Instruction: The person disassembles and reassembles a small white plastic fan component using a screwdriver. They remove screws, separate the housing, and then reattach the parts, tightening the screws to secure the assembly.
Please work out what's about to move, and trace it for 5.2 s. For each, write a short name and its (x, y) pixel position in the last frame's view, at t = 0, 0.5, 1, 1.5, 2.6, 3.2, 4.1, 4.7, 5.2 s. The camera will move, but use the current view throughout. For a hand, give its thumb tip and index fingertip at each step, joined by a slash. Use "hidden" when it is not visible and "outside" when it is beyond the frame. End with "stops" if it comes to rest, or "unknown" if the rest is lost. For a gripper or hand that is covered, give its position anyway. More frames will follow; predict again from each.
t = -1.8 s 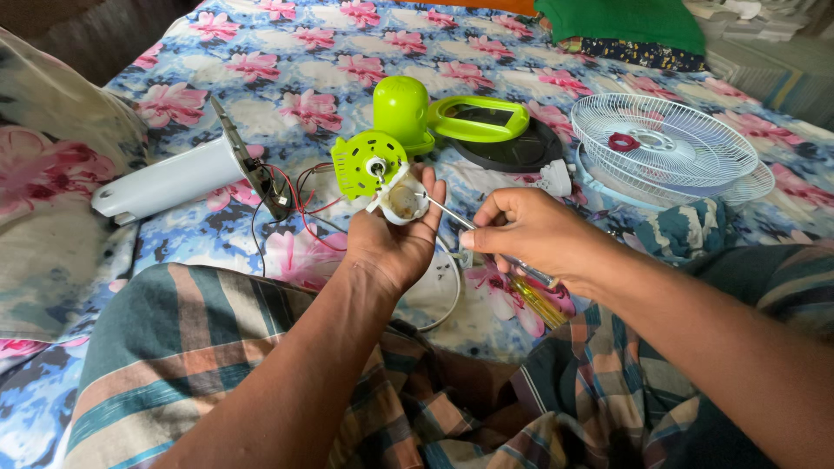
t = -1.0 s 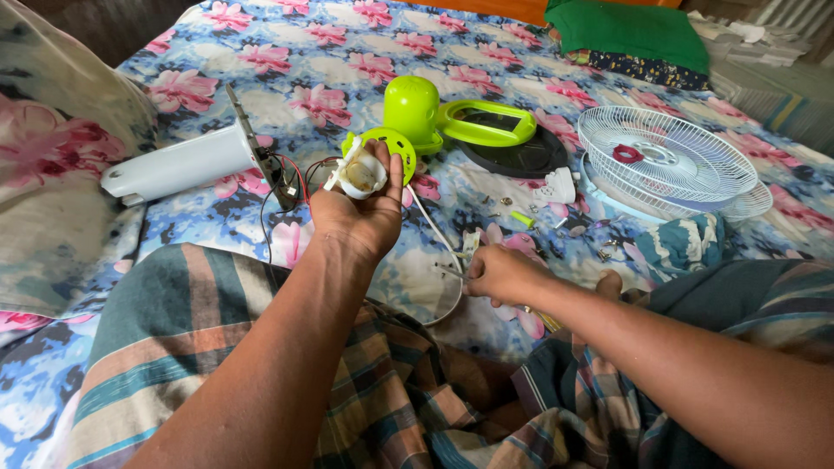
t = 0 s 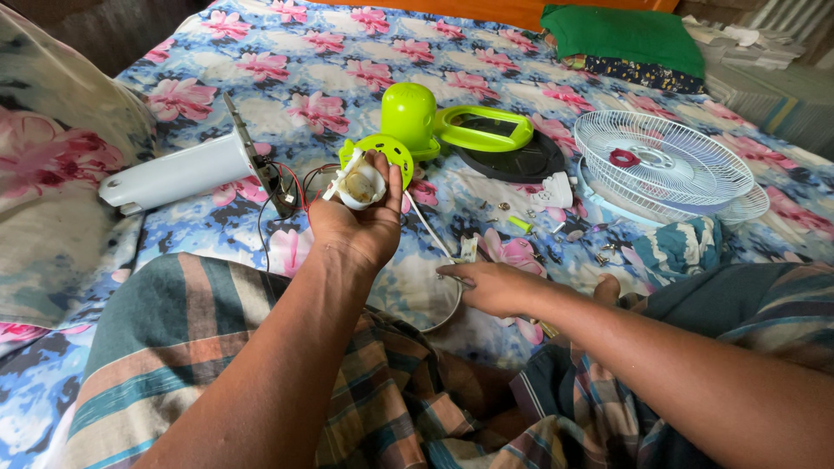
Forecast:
white plastic gearbox housing: (358, 182) (394, 196) (421, 222) (412, 208) (400, 212) (391, 204) (428, 229) (429, 224) (419, 219)
clear-handled tester screwdriver: (464, 281) (483, 193) (475, 184) (474, 216) (444, 238) (450, 224) (468, 198) (654, 181) (741, 169)
round white plastic gear: (361, 184) (396, 198) (407, 203) (417, 209) hidden (397, 204) (440, 231) (594, 141) (700, 189)
left hand: (340, 181)/(359, 153) (382, 188)/(402, 164) (402, 219)/(431, 197) (394, 207)/(416, 183) (376, 212)/(396, 187) (365, 212)/(389, 180) (406, 229)/(426, 209) (395, 214)/(431, 198) (392, 208)/(426, 197)
right hand: (472, 293)/(441, 269) (461, 213)/(466, 209) (461, 203)/(448, 197) (490, 221)/(479, 209) (447, 239)/(441, 220) (459, 232)/(451, 214) (448, 232)/(453, 228) (610, 143)/(611, 151) (712, 195)/(716, 190)

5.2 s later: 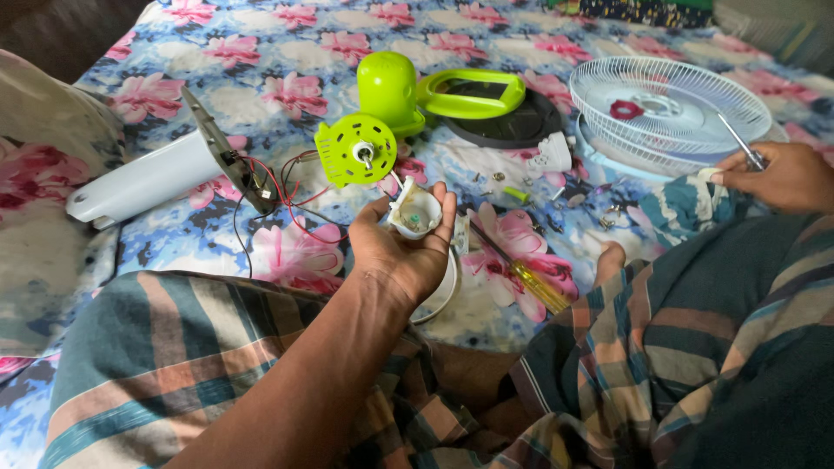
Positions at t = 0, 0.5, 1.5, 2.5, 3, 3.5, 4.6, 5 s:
white plastic gearbox housing: (413, 212) (397, 210) (437, 215) (467, 172) (478, 159) (501, 144) (463, 188) (505, 159)
clear-handled tester screwdriver: (748, 150) (736, 139) (470, 186) (488, 154) (507, 144) (542, 149) (485, 172) (545, 180)
round white plastic gear: (710, 176) (685, 229) stops
small teal plastic shaft: (414, 219) (399, 218) hidden (452, 199) (453, 191) (444, 182) (432, 219) (438, 207)
left hand: (385, 201)/(420, 189) (366, 198)/(401, 186) (422, 217)/(450, 202) (435, 195)/(455, 198) (439, 182)/(450, 190) (424, 176)/(438, 177) (425, 197)/(454, 200) (421, 182)/(436, 187)
right hand: (717, 178)/(722, 172) (709, 161)/(713, 156) (455, 223)/(456, 219) (463, 200)/(495, 145) (477, 174)/(505, 135) (527, 131)/(520, 149) (463, 215)/(481, 156) (533, 144)/(519, 163)

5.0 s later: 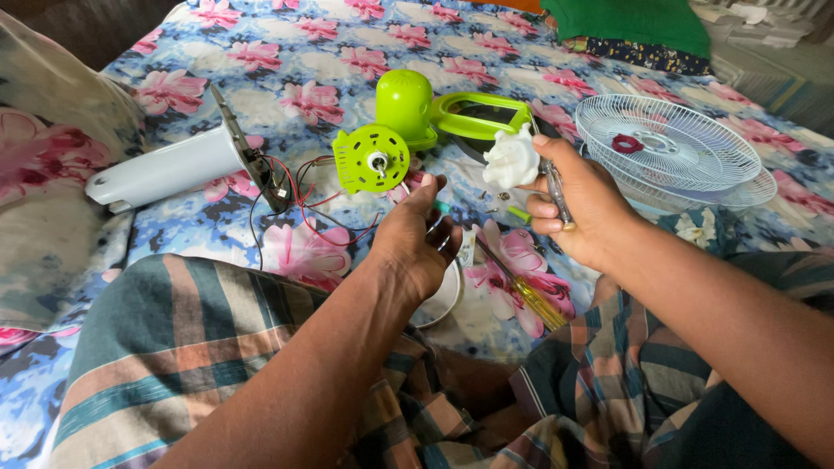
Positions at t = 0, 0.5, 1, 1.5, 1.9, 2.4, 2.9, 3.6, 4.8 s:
white plastic gearbox housing: (511, 159) (516, 156) (496, 169) (500, 165) (489, 165) (479, 167) (477, 168) (500, 137) (500, 170)
clear-handled tester screwdriver: (551, 180) (548, 193) (538, 200) (543, 193) (521, 147) (503, 155) (499, 159) (546, 127) (534, 213)
small teal plastic shaft: (442, 207) (451, 170) (451, 189) (452, 208) (452, 223) (459, 218) (457, 214) (421, 257) (457, 181)
left hand: (425, 181)/(440, 186) (440, 181)/(442, 174) (477, 191)/(462, 178) (422, 178)/(445, 192) (447, 182)/(463, 192) (451, 171)/(471, 180) (450, 181)/(473, 169) (411, 222)/(423, 222) (445, 168)/(446, 188)
right hand: (540, 144)/(525, 162) (549, 142)/(500, 169) (529, 151)/(506, 172) (531, 152)/(517, 170) (488, 185)/(517, 121) (478, 198)/(495, 129) (478, 209)/(486, 119) (489, 175)/(503, 126) (529, 158)/(492, 186)

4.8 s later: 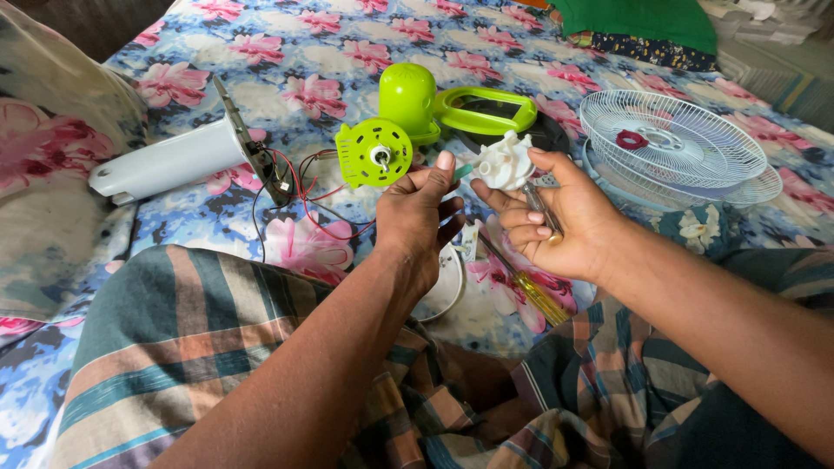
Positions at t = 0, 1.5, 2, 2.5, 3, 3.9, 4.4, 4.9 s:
white plastic gearbox housing: (504, 162) (474, 166) (468, 172) (461, 181) (461, 189) (452, 189) (454, 197) (466, 202)
clear-handled tester screwdriver: (538, 206) (508, 150) (497, 159) (647, 135) (710, 206) (715, 98) (532, 155) (499, 169)
round white plastic gear: (697, 228) (697, 228) (697, 228) (697, 228) (696, 224) (710, 57) (460, 184) (460, 203)
small teal plastic shaft: (461, 172) (480, 171) (473, 180) (465, 188) (463, 194) (455, 197) (457, 205) (467, 211)
left hand: (449, 159)/(450, 179) (423, 142)/(479, 172) (434, 147)/(469, 167) (434, 155)/(459, 174) (434, 161)/(460, 182) (421, 162)/(453, 192) (423, 169)/(456, 201) (439, 173)/(468, 200)
right hand: (535, 150)/(496, 178) (472, 205)/(486, 146) (460, 213)/(475, 153) (634, 157)/(643, 174) (700, 240)/(711, 222) (731, 50)/(682, 82) (503, 167)/(512, 180) (479, 213)/(481, 182)

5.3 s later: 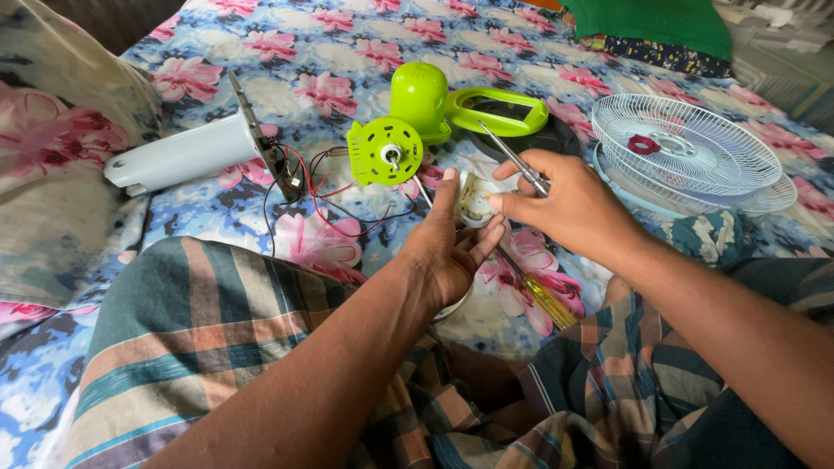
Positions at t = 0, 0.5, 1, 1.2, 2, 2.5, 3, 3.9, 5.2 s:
white plastic gearbox housing: (477, 201) (467, 192) (471, 200) (473, 202) (475, 205) (473, 200) (487, 187) (502, 175) (510, 153)
clear-handled tester screwdriver: (519, 163) (531, 165) (560, 163) (551, 179) (545, 178) (623, 175) (613, 204) (594, 260) (577, 177)
round white plastic gear: (480, 203) (469, 196) (479, 204) (482, 205) (482, 208) (481, 201) (493, 189) (520, 180) (529, 158)
left hand: (450, 171)/(478, 199) (443, 164)/(466, 191) (451, 170)/(468, 198) (455, 172)/(471, 201) (455, 175)/(472, 203) (451, 171)/(474, 197) (450, 165)/(486, 188) (472, 197)/(490, 202) (488, 194)/(490, 177)
right hand: (498, 204)/(501, 181) (551, 184)/(544, 161) (566, 165)/(563, 149) (563, 182)/(562, 169) (556, 183)/(554, 167) (646, 115)/(648, 72) (483, 224)/(496, 175) (505, 214)/(503, 145) (516, 190)/(531, 158)

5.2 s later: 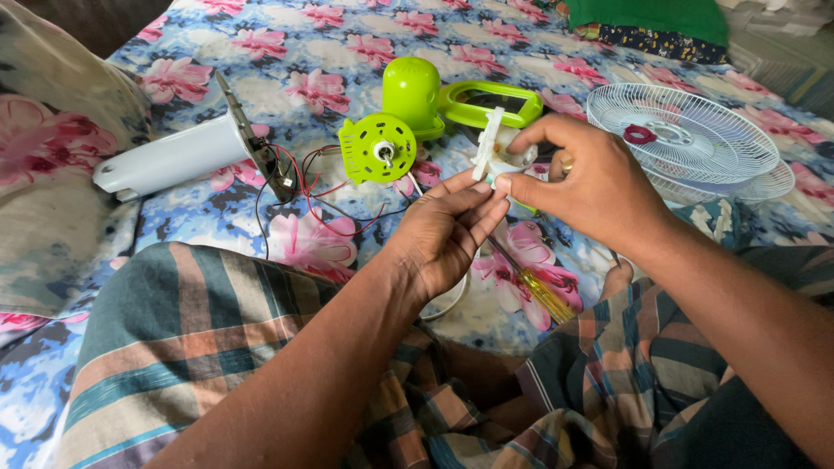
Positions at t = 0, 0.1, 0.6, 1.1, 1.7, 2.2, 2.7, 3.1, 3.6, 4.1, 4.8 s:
white plastic gearbox housing: (502, 147) (504, 148) (495, 156) (491, 166) (481, 166) (377, 121) (407, 130) (421, 132) (444, 151) (459, 172) (464, 176)
clear-handled tester screwdriver: (569, 169) (568, 170) (559, 170) (570, 210) (583, 257) (601, 217) (581, 214) (565, 211) (544, 208) (548, 214) (563, 225)
round white plastic gear: (509, 151) (512, 152) (503, 158) (496, 168) (487, 167) (381, 124) (410, 131) (425, 134) (446, 153) (462, 175) (466, 180)
tiny metal fastener: hidden hidden hidden hidden hidden (446, 260) (446, 260) (454, 237) (466, 203) (482, 161) (472, 162)
left hand: (481, 189)/(482, 172) (481, 190)/(483, 171) (466, 185)/(485, 175) (462, 146)/(496, 170) (454, 146)/(479, 167) (341, 107)/(390, 145) (372, 110)/(406, 148) (385, 112)/(422, 156) (418, 128)/(434, 147) (442, 150)/(455, 170) (448, 153)/(465, 180)
right hand: (508, 184)/(522, 151) (502, 183)/(525, 131) (497, 197)/(507, 135) (486, 201)/(502, 143) (490, 202)/(501, 132) (563, 131)/(567, 146) (462, 253)/(457, 242) (442, 248)/(444, 244) (502, 135)/(499, 137) (490, 150)/(487, 150) (480, 170)/(476, 163)

